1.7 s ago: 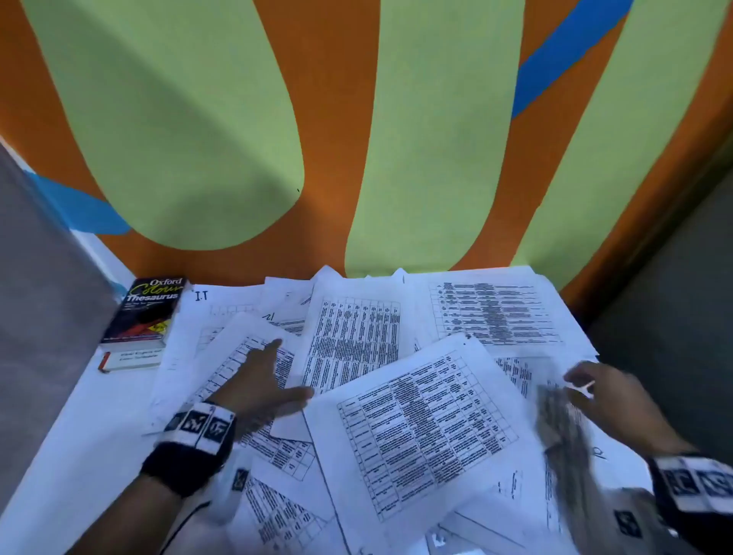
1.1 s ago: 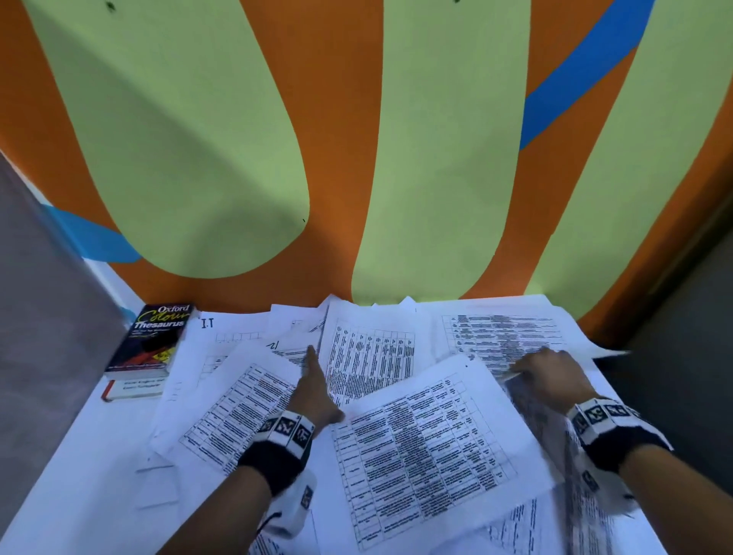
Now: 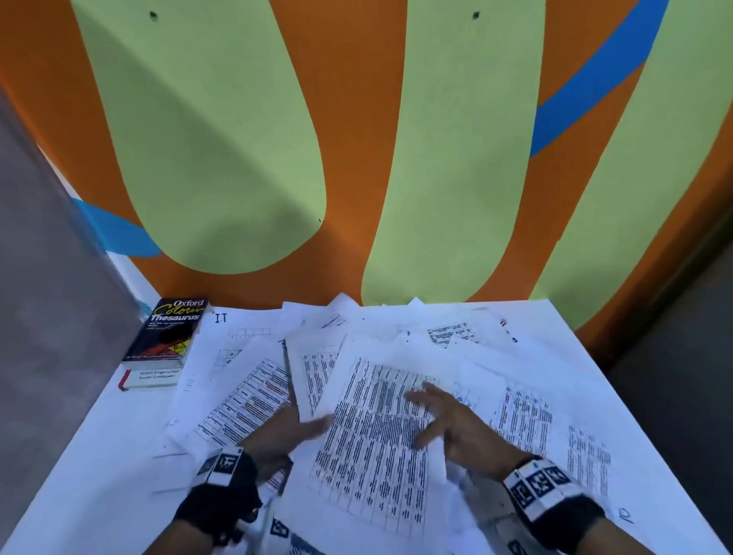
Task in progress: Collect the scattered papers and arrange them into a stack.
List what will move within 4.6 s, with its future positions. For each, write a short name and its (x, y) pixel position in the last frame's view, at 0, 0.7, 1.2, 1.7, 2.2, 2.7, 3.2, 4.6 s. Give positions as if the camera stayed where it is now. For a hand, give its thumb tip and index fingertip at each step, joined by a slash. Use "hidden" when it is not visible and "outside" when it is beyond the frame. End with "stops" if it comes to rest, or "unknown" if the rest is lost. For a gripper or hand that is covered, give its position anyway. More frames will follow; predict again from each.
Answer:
stack of printed papers: (369, 435) (368, 385) (358, 371) (383, 360) (385, 311) (389, 295) (387, 286) (93, 270)
printed table sheet: (376, 441) (368, 388) (360, 375) hidden hidden hidden hidden hidden
printed table sheet: (521, 418) (507, 421) (534, 280) (404, 365) (393, 315) (389, 296) (387, 287) (120, 274)
printed table sheet: (240, 403) (240, 403) (240, 403) (240, 403) (240, 403) (240, 403) (240, 403) (274, 400)
left hand: (335, 415)/(334, 412) (329, 392)/(324, 385) (320, 383)/(320, 370) (337, 374)/(342, 354) (335, 338)/(328, 315) (358, 298)/(333, 310) (353, 283)/(331, 283) (100, 301)/(78, 350)
right hand: (447, 449)/(404, 445) (549, 428)/(580, 393) (601, 244)/(597, 249) (444, 344)/(453, 350) (440, 294)/(438, 289) (423, 266)/(433, 239) (433, 273)/(442, 249) (346, 364)/(348, 363)

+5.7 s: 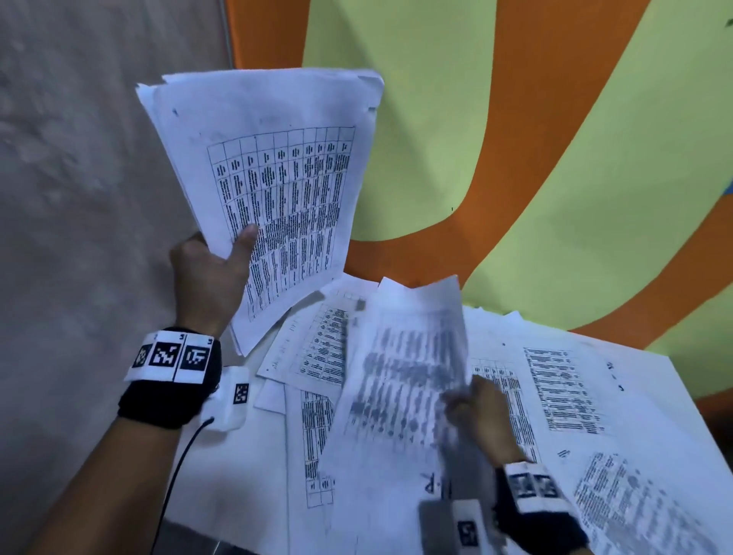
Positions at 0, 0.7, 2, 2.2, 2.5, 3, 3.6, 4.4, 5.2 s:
stack of printed papers: (278, 206) (254, 184) (373, 296) (394, 329) (451, 317) (493, 295) (486, 308) (473, 318) (351, 250)
printed table sheet: (281, 212) (255, 190) hidden hidden hidden hidden hidden hidden hidden
printed sheet marked H.R: (401, 383) (344, 368) (511, 270) (473, 320) (504, 301) (546, 287) (532, 305) (509, 314) (367, 246)
left hand: (254, 220)/(249, 233) (221, 204)/(216, 209) (381, 264)/(369, 273) (406, 297)/(414, 298) (428, 312)/(420, 291) (432, 286)/(423, 258) (432, 282)/(419, 260) (448, 318)/(433, 325) (332, 267)/(321, 300)
right hand: (454, 405)/(455, 402) (385, 331)/(381, 310) (517, 312)/(524, 333) (496, 346)/(490, 345) (508, 342)/(513, 319) (543, 305)/(576, 294) (541, 305)/(560, 270) (521, 317)/(527, 313) (564, 393)/(567, 398)

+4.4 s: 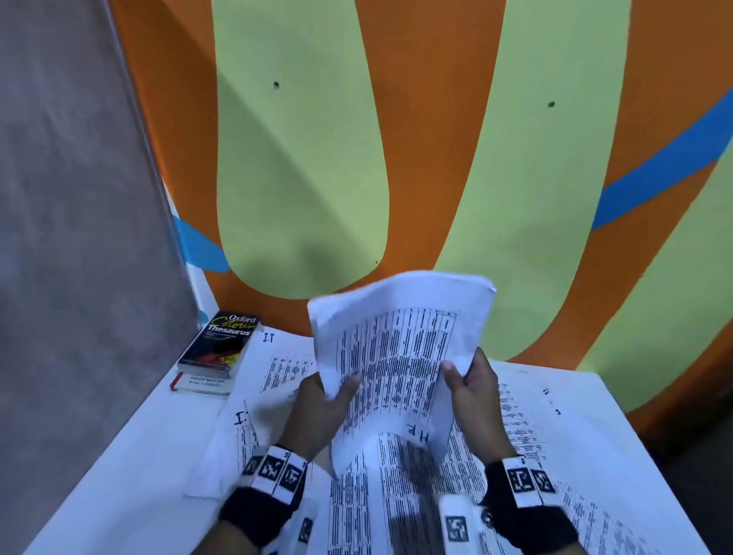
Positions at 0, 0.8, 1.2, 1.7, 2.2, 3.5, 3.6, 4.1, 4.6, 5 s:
stack of printed papers: (395, 366) (268, 316) (286, 326) (295, 327) (288, 333) (256, 314) (259, 319) (256, 332) (311, 397) (391, 395)
printed sheet marked H.R: (395, 366) (268, 316) (286, 326) (295, 327) (288, 333) (256, 314) (259, 319) (256, 332) hidden hidden
printed sheets marked IT: hidden (450, 459) (377, 501) (360, 509) (383, 494) (428, 479) (415, 502) (394, 467) (429, 392) (403, 396)
left hand: (367, 371)/(359, 378) (249, 335)/(239, 370) (269, 343)/(259, 345) (273, 344)/(255, 363) (265, 346)/(251, 383) (241, 333)/(209, 353) (243, 340)/(202, 359) (242, 339)/(226, 367) (314, 374)/(319, 354) (350, 388)/(339, 362)
right hand: (440, 359)/(446, 354) (498, 427)/(501, 431) (427, 466)/(452, 463) (405, 497)/(453, 472) (442, 481)/(446, 492) (465, 464)/(486, 469) (457, 475)/(470, 475) (435, 447)/(444, 445) (453, 384)/(453, 385) (441, 385)/(450, 364)

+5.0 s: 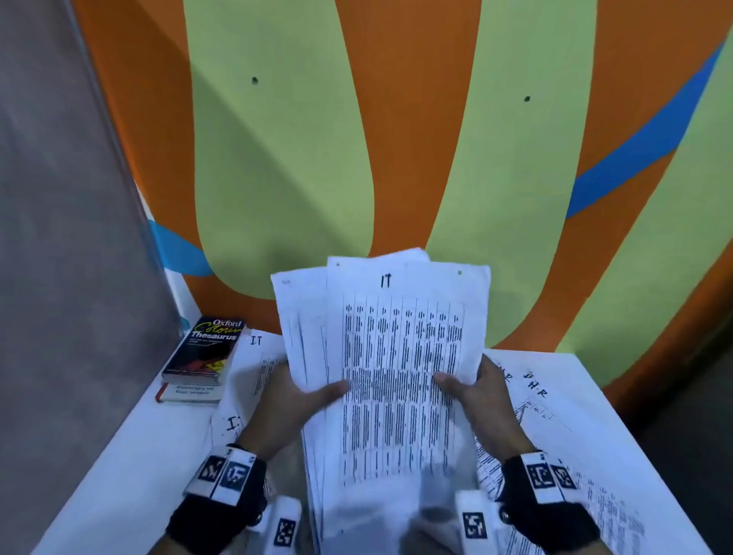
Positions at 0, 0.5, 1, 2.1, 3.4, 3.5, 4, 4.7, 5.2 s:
stack of printed papers: (389, 389) (392, 371) (388, 376) (396, 358) (368, 352) (369, 354) (339, 348) (311, 347) (255, 329)
printed sheets marked IT: (401, 389) (392, 371) (388, 376) hidden hidden hidden hidden hidden hidden
printed table sheets: (596, 503) (596, 503) (596, 503) (610, 517) (520, 453) (506, 452) (596, 404) (482, 429) (473, 367)
left hand: (350, 385)/(336, 360) (367, 370)/(351, 351) (371, 374)/(357, 366) (379, 353)/(371, 355) (356, 355)/(345, 365) (356, 356)/(347, 368) (322, 348)/(315, 356) (291, 345)/(286, 346) (237, 331)/(223, 330)
right hand: (436, 376)/(443, 355) (428, 369)/(443, 335) (449, 318)/(452, 274) (659, 531)/outside (571, 490)/(588, 500) (568, 488)/(581, 492) (651, 437)/(707, 429) (543, 446)/(554, 441) (536, 385)/(536, 376)

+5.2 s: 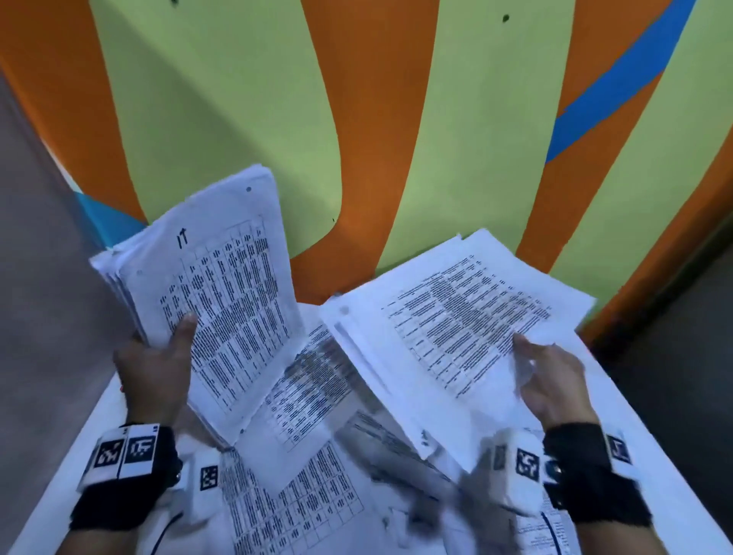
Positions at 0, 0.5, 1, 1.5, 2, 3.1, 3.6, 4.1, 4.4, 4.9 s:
stack of printed papers: (218, 307) (160, 327) (159, 323) (282, 356) (346, 319) (393, 324) (404, 302) (319, 279) (200, 281) (113, 273)
printed table sheets: (458, 326) (348, 369) (335, 367) (374, 288) (426, 232) hidden hidden hidden hidden hidden
printed sheets marked I.T: hidden hidden hidden hidden hidden hidden hidden (416, 391) (415, 377) (313, 403)
left hand: (197, 311)/(181, 311) (135, 332)/(122, 325) (138, 326)/(120, 318) (238, 333)/(245, 314) (308, 293)/(290, 310) (363, 286)/(352, 301) (379, 294)/(364, 315) (285, 283)/(271, 328) (167, 299)/(166, 337) (57, 295)/(62, 317)
right hand: (520, 337)/(519, 328) (395, 363)/(393, 366) (380, 361)/(382, 364) (415, 271)/(413, 256) (422, 262)/(416, 250) (449, 289)/(449, 276) (454, 299)/(452, 284) (435, 383)/(454, 363) (450, 358)/(457, 356) (355, 385)/(363, 389)

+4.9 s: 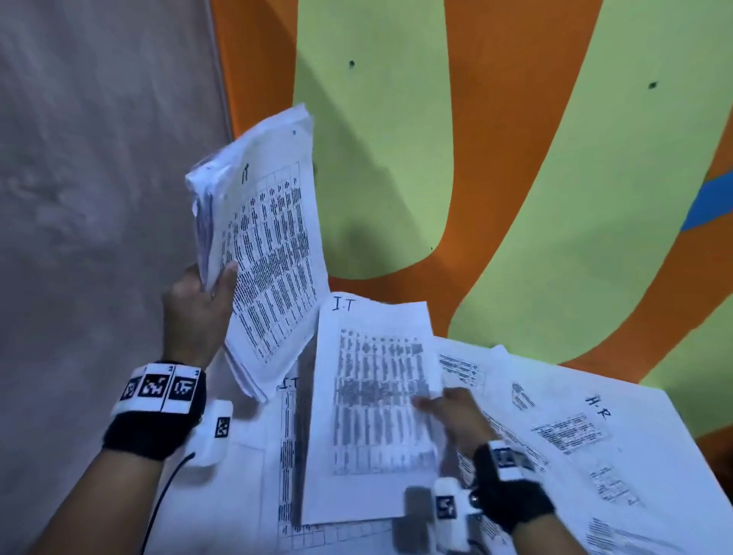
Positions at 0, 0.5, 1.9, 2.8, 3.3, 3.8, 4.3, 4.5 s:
stack of printed papers: (263, 254) (251, 257) (346, 311) (483, 326) (484, 354) (487, 352) (462, 343) (409, 298)
printed sheets marked I.T: (376, 406) (327, 447) (566, 350) (493, 322) (484, 354) (487, 352) (462, 343) (409, 298)
printed sheet marked I.T: hidden (465, 470) (465, 470) (465, 470) (465, 470) (465, 470) (465, 470) (445, 466)
left hand: (230, 260)/(225, 277) (217, 265)/(220, 279) (320, 300)/(319, 320) (429, 334)/(396, 331) (448, 335)/(440, 326) (457, 330)/(433, 332) (427, 334)/(414, 351) (376, 297)/(357, 324)
right hand: (418, 404)/(424, 409) (379, 428)/(391, 409) (608, 370)/(632, 387) (508, 355)/(537, 329) (522, 349)/(555, 317) (541, 344)/(561, 316) (500, 384)/(519, 358) (469, 439)/(486, 404)

